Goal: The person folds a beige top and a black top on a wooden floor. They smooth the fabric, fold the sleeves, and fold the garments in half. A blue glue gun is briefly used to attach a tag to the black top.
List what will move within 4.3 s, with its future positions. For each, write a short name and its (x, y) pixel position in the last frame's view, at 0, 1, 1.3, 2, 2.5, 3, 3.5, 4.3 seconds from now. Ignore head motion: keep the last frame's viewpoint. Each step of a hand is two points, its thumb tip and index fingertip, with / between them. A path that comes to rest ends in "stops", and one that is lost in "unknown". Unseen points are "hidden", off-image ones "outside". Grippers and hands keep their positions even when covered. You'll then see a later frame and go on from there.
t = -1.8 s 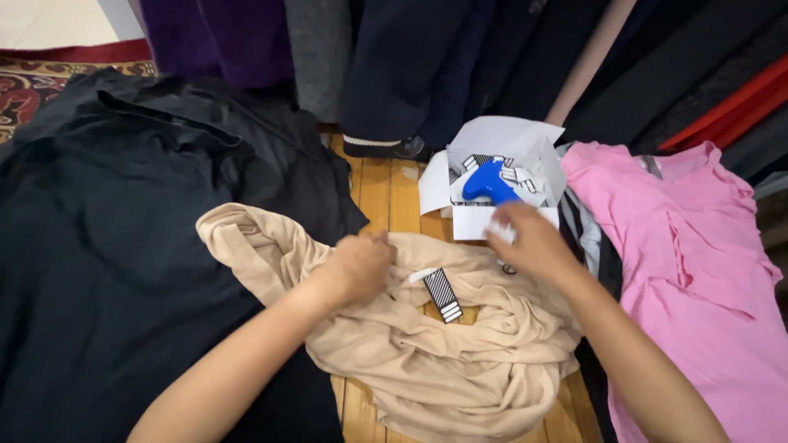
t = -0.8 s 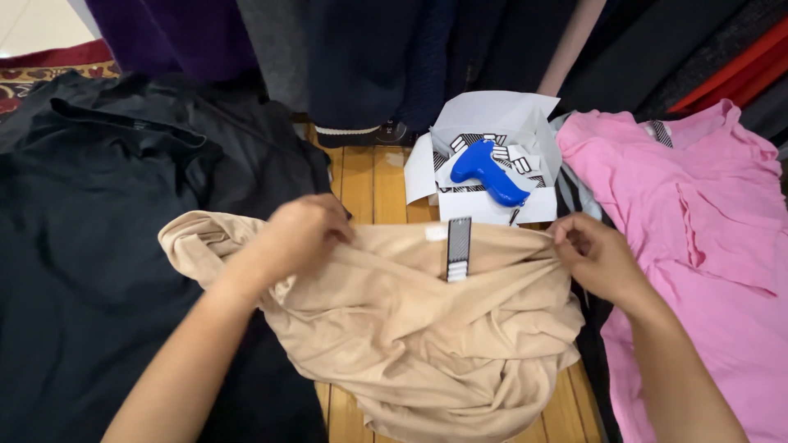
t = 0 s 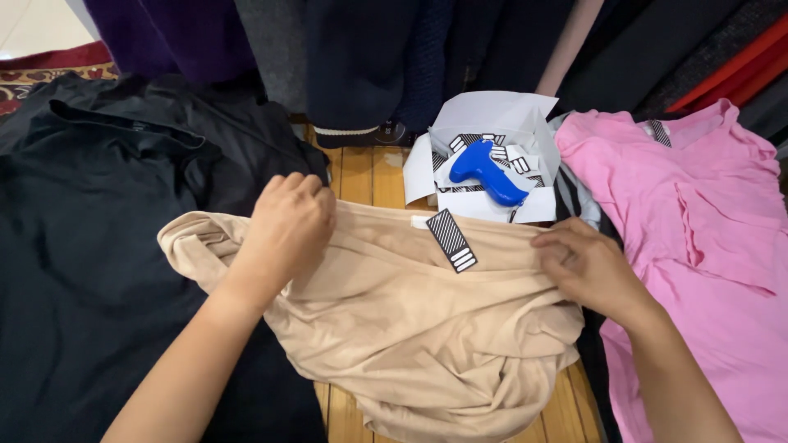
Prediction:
beige long-sleeved top: (425, 317) (424, 328) (424, 329) (425, 316) (426, 305) (425, 332) (422, 409) (414, 353)
left hand: (328, 206)/(321, 215) (342, 248)/(317, 239) (333, 238)/(328, 217) (316, 164)/(316, 176) (292, 171)/(290, 179) (296, 246)/(312, 231) (335, 358)/(324, 349) (279, 253)/(229, 271)
right hand: (545, 260)/(531, 247) (564, 304)/(534, 283) (577, 294)/(561, 268) (570, 232)/(570, 197) (607, 212)/(599, 212) (543, 286)/(539, 265) (502, 355)/(481, 337) (555, 263)/(571, 284)

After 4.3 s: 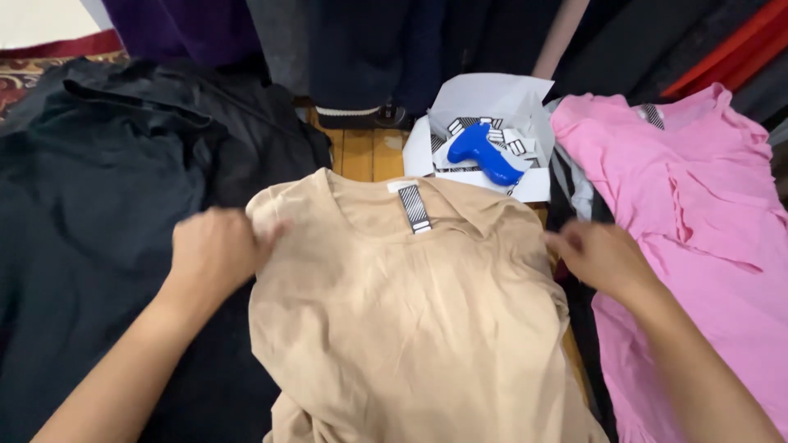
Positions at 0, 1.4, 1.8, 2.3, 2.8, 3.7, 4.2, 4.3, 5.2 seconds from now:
beige long-sleeved top: (412, 320) (406, 289) (408, 295) (391, 260) (396, 274) (364, 247) (359, 242) (350, 235) (364, 215)
left hand: (284, 225)/(237, 242) (242, 198)/(222, 196) (291, 280)/(264, 285) (207, 158)/(203, 158) (265, 230)/(257, 244) (199, 182)/(178, 166) (483, 327)/(487, 258) (479, 279)/(496, 227) (388, 250)/(395, 234)
right hand: (549, 237)/(564, 257) (571, 196)/(575, 185) (526, 258)/(528, 255) (581, 162)/(576, 168) (561, 248)/(559, 239) (579, 199)/(584, 189) (595, 194)/(587, 194) (637, 186)/(628, 186) (473, 271)/(470, 247)

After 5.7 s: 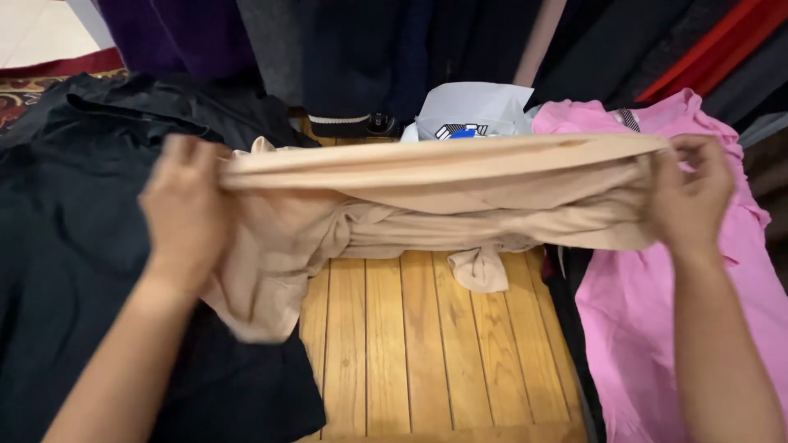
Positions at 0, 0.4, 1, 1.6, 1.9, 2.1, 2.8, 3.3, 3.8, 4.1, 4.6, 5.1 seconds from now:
beige long-sleeved top: (394, 203) (374, 206) (380, 207) (381, 260) (381, 278) (380, 277) (393, 283) (405, 311) (395, 341) (394, 334) (400, 284) (402, 309)
left hand: (215, 176)/(225, 160) (40, 189)/(19, 150) (11, 150)/(22, 147) (83, 263)/(107, 259) (163, 294)/(166, 275) (285, 274)/(265, 247) (300, 355)/(297, 311) (303, 401)/(308, 381) (307, 347)/(304, 344) (341, 227)/(330, 199) (259, 141)/(263, 137) (310, 209)/(305, 200)
right hand: (666, 149)/(671, 146) (645, 206)/(671, 167) (699, 170)/(704, 155) (706, 224)/(693, 222) (591, 300)/(580, 272) (497, 311)/(488, 277) (471, 344)/(474, 317) (485, 391)/(495, 389) (487, 365)/(491, 359) (494, 247)/(481, 216) (591, 183)/(586, 184) (500, 234)/(502, 227)

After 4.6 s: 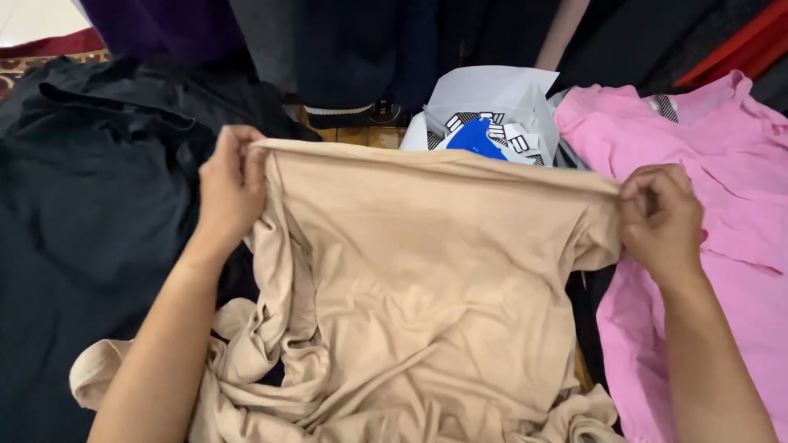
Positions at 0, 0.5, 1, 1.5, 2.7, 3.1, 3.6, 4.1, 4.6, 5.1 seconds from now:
beige long-sleeved top: (412, 308) (413, 330) (415, 328) (410, 308) (415, 342) (381, 320) (368, 321) (421, 287) (466, 264) (482, 280)
left hand: (256, 147)/(259, 142) (314, 217)/(309, 207) (337, 212)/(324, 204) (243, 165)/(246, 144) (423, 207)/(437, 193) (245, 104)/(254, 89) (199, 92)/(216, 96) (396, 84)/(411, 76) (523, 95)/(531, 92) (679, 220)/(712, 156)
right hand: (631, 195)/(626, 197) (524, 250)/(526, 241) (490, 227)/(504, 222) (590, 166)/(594, 161) (431, 202)/(438, 175) (530, 193)/(531, 178) (611, 165)/(609, 173) outside outside (686, 187)/(693, 174)

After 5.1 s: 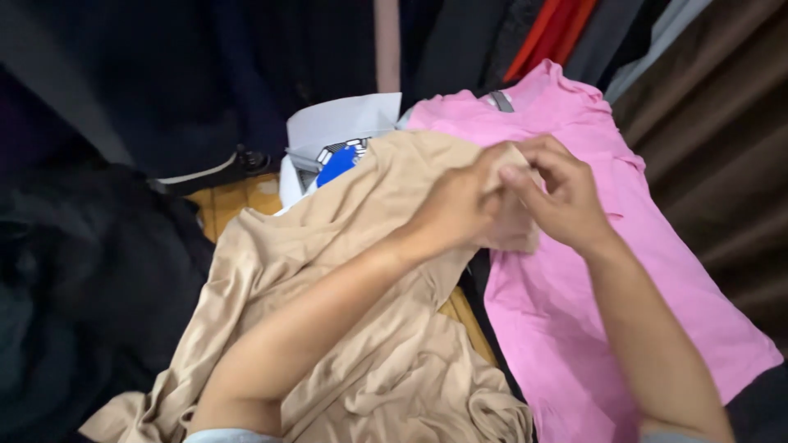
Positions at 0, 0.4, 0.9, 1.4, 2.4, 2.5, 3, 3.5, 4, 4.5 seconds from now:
beige long-sleeved top: (363, 302) (330, 334) (338, 337) (324, 329) (329, 364) (329, 363) (375, 345) (598, 265) (506, 266) (485, 214)
left hand: (505, 202)/(511, 142) (243, 223)/(248, 207) (238, 265)/(209, 261) (159, 220)/(149, 207) (273, 311)/(251, 289) (274, 312)/(256, 288) (344, 242)/(338, 195) (598, 123)/(591, 68) (482, 122)/(464, 121) (390, 99)/(385, 105)
right hand: (502, 172)/(505, 160) (407, 186)/(415, 178) (420, 193)/(437, 161) (438, 163)/(449, 151) (375, 281)/(376, 249) (374, 281)/(372, 248) (541, 209)/(527, 172) outside (594, 165)/(593, 168) (588, 75)/(592, 64)

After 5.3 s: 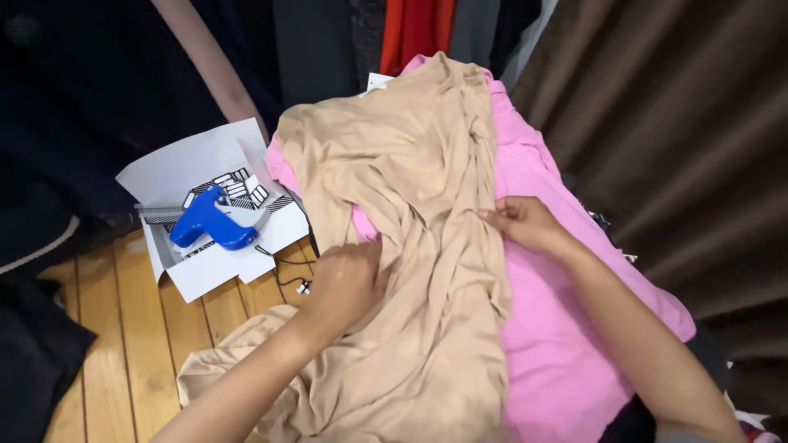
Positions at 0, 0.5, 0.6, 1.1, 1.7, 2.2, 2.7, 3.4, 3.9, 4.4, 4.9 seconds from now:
beige long-sleeved top: (412, 252) (426, 244) (423, 250) (420, 245) (429, 257) (432, 240) (436, 235) (435, 237) (444, 219) (429, 210) (485, 282)
left hand: (392, 266)/(372, 264) (265, 153)/(276, 159) (284, 157)/(283, 167) (296, 233)/(278, 248) (254, 286)/(255, 310) (311, 211)/(296, 204) (347, 330)/(342, 330) (339, 341)/(343, 338) (484, 342)/(475, 286) (497, 291)/(508, 266) outside
right hand: (492, 210)/(491, 212) (635, 88)/(627, 105) (582, 116)/(581, 125) (570, 194)/(575, 212) (628, 192)/(626, 183) (550, 186)/(555, 170) (603, 221)/(593, 198) (620, 251)/(599, 238) (553, 287)/(541, 269) (592, 265)/(576, 241) (727, 390)/(707, 376)

